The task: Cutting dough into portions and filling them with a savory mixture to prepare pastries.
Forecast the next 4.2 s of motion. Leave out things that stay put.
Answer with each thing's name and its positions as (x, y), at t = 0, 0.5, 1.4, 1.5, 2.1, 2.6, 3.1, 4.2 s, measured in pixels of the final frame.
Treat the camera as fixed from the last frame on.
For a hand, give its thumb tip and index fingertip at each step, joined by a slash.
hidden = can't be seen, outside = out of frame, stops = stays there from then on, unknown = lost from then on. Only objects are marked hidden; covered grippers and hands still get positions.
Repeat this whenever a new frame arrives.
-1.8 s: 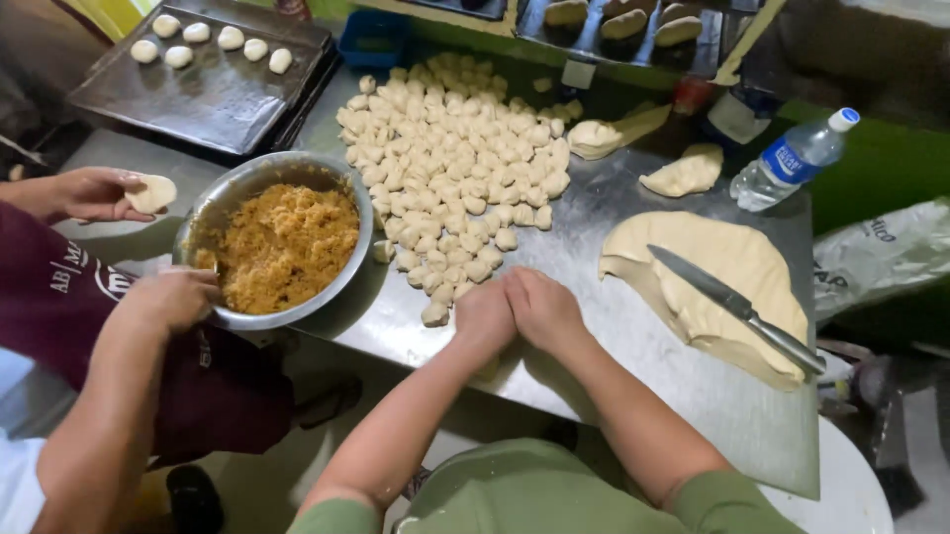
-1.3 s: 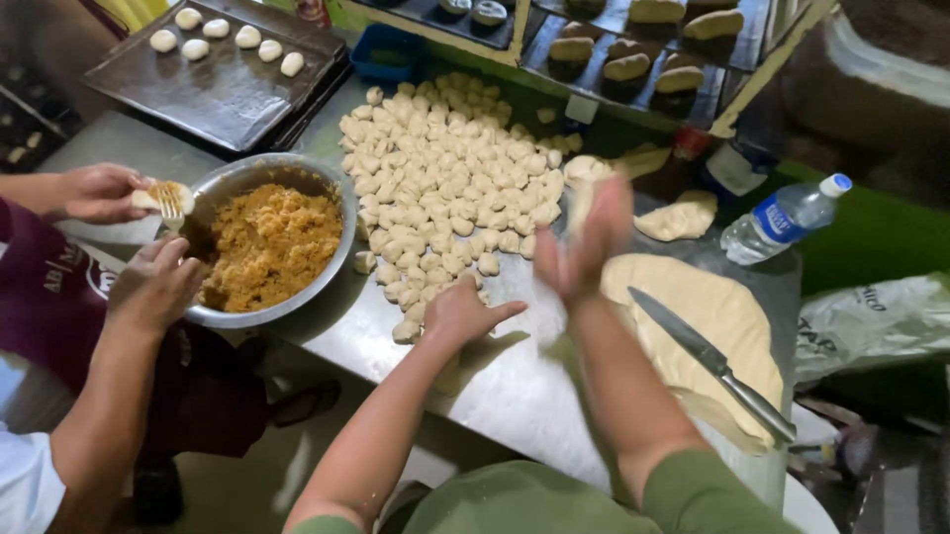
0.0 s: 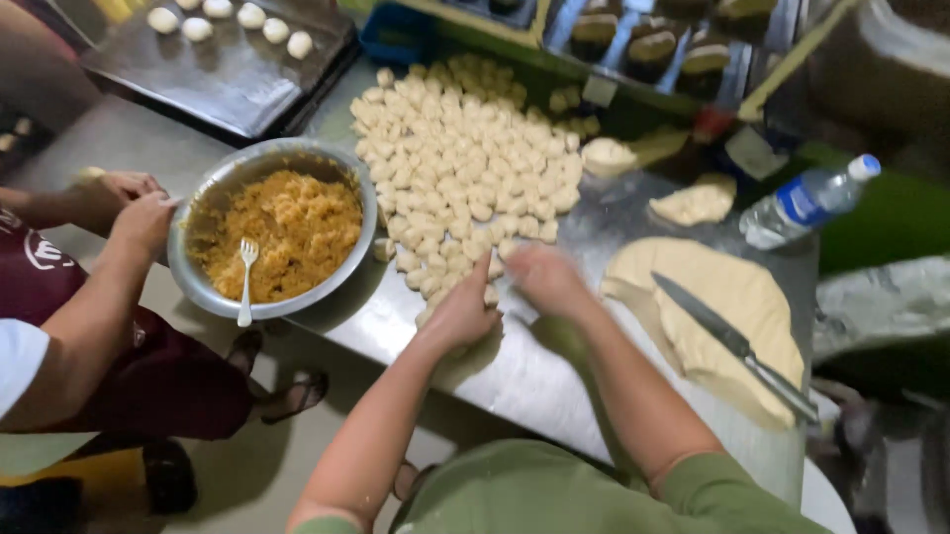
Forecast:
short dough rope: (490, 297) hidden hidden hidden (474, 263) (468, 293) (469, 257) (456, 252)
left hand: (499, 321)/(488, 259) (505, 278)/(500, 292) (497, 276)/(490, 284) (501, 270)/(494, 277) (484, 278)/(473, 222) (474, 258)/(467, 265) (476, 277)/(461, 236) (466, 266)/(452, 221)
right hand: (508, 268)/(506, 263) (497, 293)/(509, 309) (477, 261)/(488, 277) (486, 254)/(503, 277) (483, 256)/(478, 252) (463, 262)/(483, 285) (481, 225)/(485, 227) (457, 240)/(451, 235)

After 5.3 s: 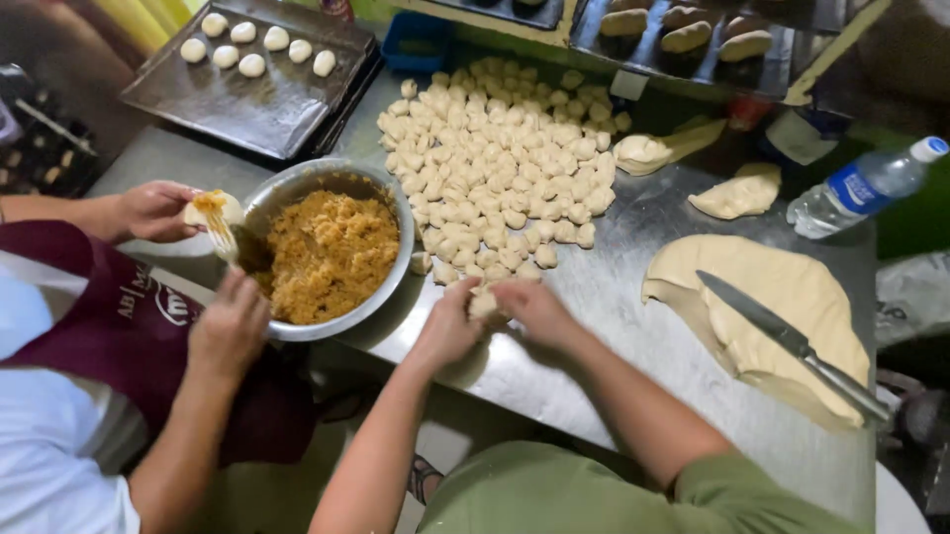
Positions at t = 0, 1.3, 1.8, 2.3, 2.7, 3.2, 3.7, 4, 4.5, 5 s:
cut dough chunk: (736, 194) (726, 197) (601, 391) (580, 330) (593, 371) (610, 376) (597, 387) (552, 395) (541, 400) (569, 390)
left hand: (485, 323)/(480, 283) (369, 441)/(370, 489) (476, 440)/(477, 439) (573, 470)/(570, 453) (587, 354)/(576, 329) (583, 383)/(568, 369) (688, 397)/(672, 333) (658, 364)/(636, 368) (558, 325)/(554, 332) (593, 342)/(567, 286)
right hand: (492, 294)/(487, 284) (729, 176)/(760, 186) (636, 403)/(614, 388) (546, 297)/(571, 273) (597, 381)/(593, 342) (659, 405)/(656, 359) (667, 385)/(663, 372) (651, 357)/(652, 351) (577, 399)/(572, 392) (584, 329)/(573, 317)

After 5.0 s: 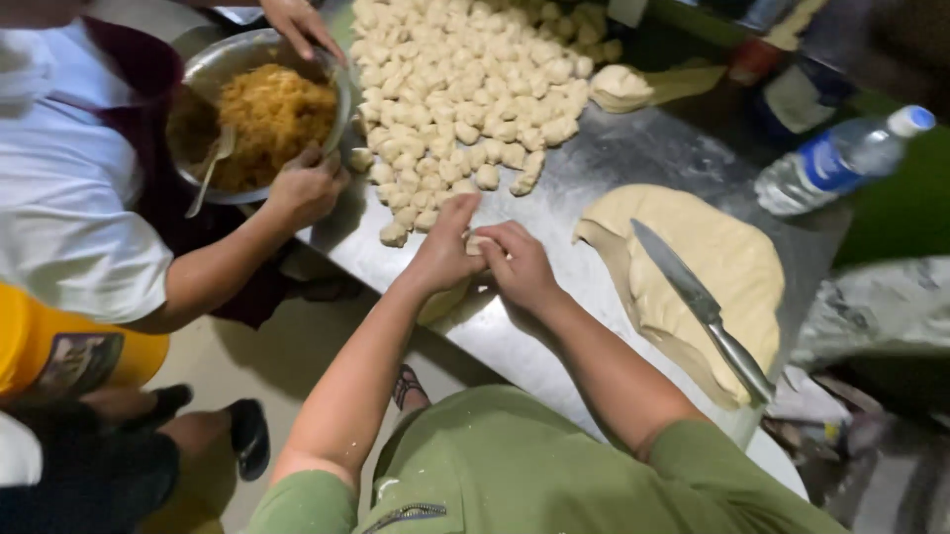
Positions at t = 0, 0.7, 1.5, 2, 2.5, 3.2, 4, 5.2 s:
cut dough chunk: (450, 297) (419, 291) (436, 285) (465, 242) (426, 274) (438, 261) (455, 244) (396, 263)
left hand: (487, 257)/(475, 196) (457, 246)/(445, 212) (463, 230)/(444, 223) (489, 252)/(481, 239) (446, 216)/(437, 218) (471, 248)/(470, 256) (468, 261)/(461, 250) (471, 251)/(464, 257)
right hand: (481, 242)/(474, 228) (460, 211)/(474, 208) (434, 292)/(453, 293) (479, 223)/(472, 224) (436, 313)/(439, 310) (449, 227)/(464, 222) (470, 247)/(457, 233) (457, 225)/(457, 247)

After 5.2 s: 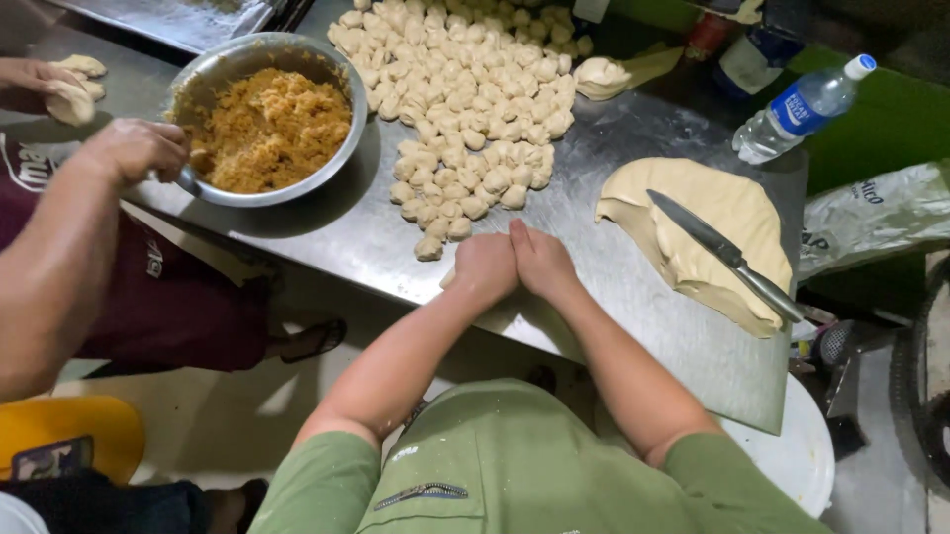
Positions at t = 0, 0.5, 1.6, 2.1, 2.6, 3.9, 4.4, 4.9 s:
cut dough chunk: (450, 277) (552, 232) (529, 198) (536, 204) (543, 211) (302, 348) (357, 375) (388, 368)
long dough strip: (615, 76) (615, 76) (615, 76) (615, 76) (615, 76) (615, 76) (599, 64) (646, 53)
left hand: (518, 250)/(506, 259) (570, 245)/(541, 207) (533, 213)/(528, 176) (532, 201)/(525, 212) (552, 211)/(536, 175) (317, 336)/(305, 349) (370, 364)/(351, 382) unknown
right hand: (516, 226)/(509, 248) (570, 195)/(571, 190) (524, 198)/(522, 188) (529, 222)/(531, 238) (548, 188)/(537, 179) (461, 200)/(459, 199) (587, 76)/(611, 63) (657, 42)/(666, 39)

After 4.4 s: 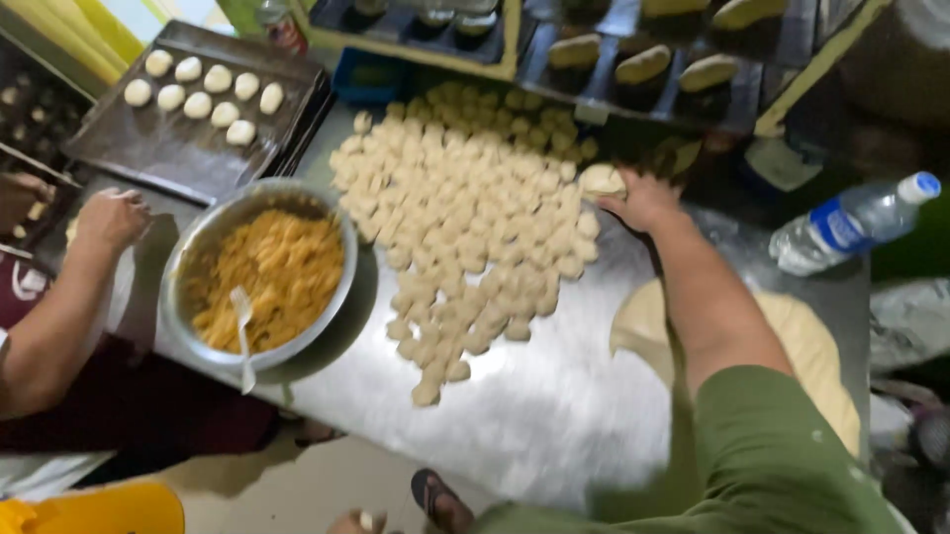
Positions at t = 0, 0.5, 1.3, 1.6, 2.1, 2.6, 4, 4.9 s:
cut dough chunk: (367, 521) (394, 528) outside outside hidden hidden hidden hidden
long dough strip: (612, 181) (662, 173) (585, 451) (589, 485) (587, 432) (601, 473) (556, 460) (538, 455)
right hand: (597, 200)/(625, 179) (673, 167)/(683, 161) (525, 432)/(557, 388) (542, 500)/(560, 437) (613, 437)/(648, 380) (682, 492)/(682, 461) (705, 271)/(783, 284) (590, 382)/(601, 388)

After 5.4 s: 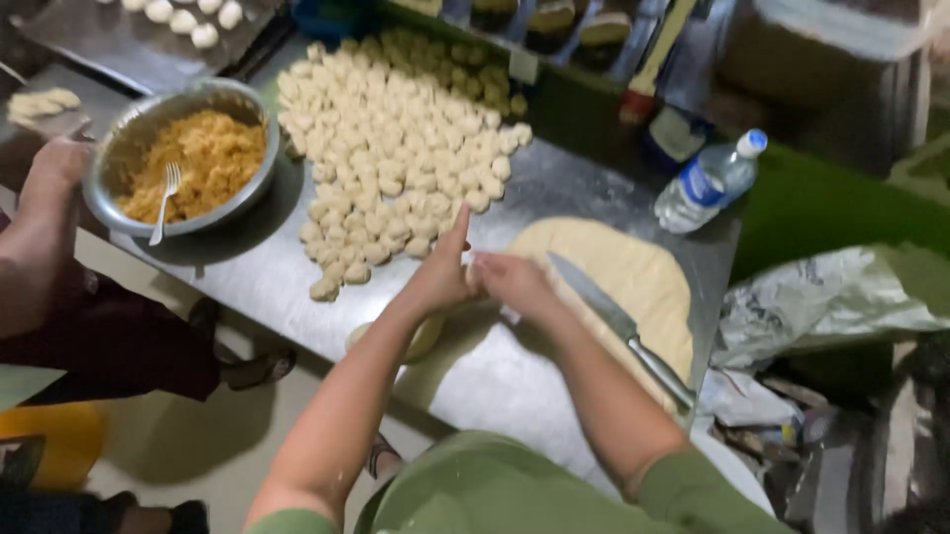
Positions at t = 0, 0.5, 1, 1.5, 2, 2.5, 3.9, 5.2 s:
long dough strip: (416, 340) (415, 349) (386, 345) (396, 345) (405, 344) (385, 344) (393, 337) (351, 328)
left hand: (478, 278)/(462, 201) (474, 266)/(469, 278) (435, 283)/(444, 222) (474, 278)/(472, 284) (446, 286)/(438, 234) (438, 273)/(431, 286) (434, 298)/(424, 246) (445, 283)/(433, 289)
right hand: (490, 256)/(480, 255) (458, 267)/(476, 286) (449, 241)/(454, 242) (455, 262)/(470, 282) (465, 235)/(459, 234) (417, 284)/(433, 299) (455, 255)/(452, 250) (419, 263)/(422, 265)

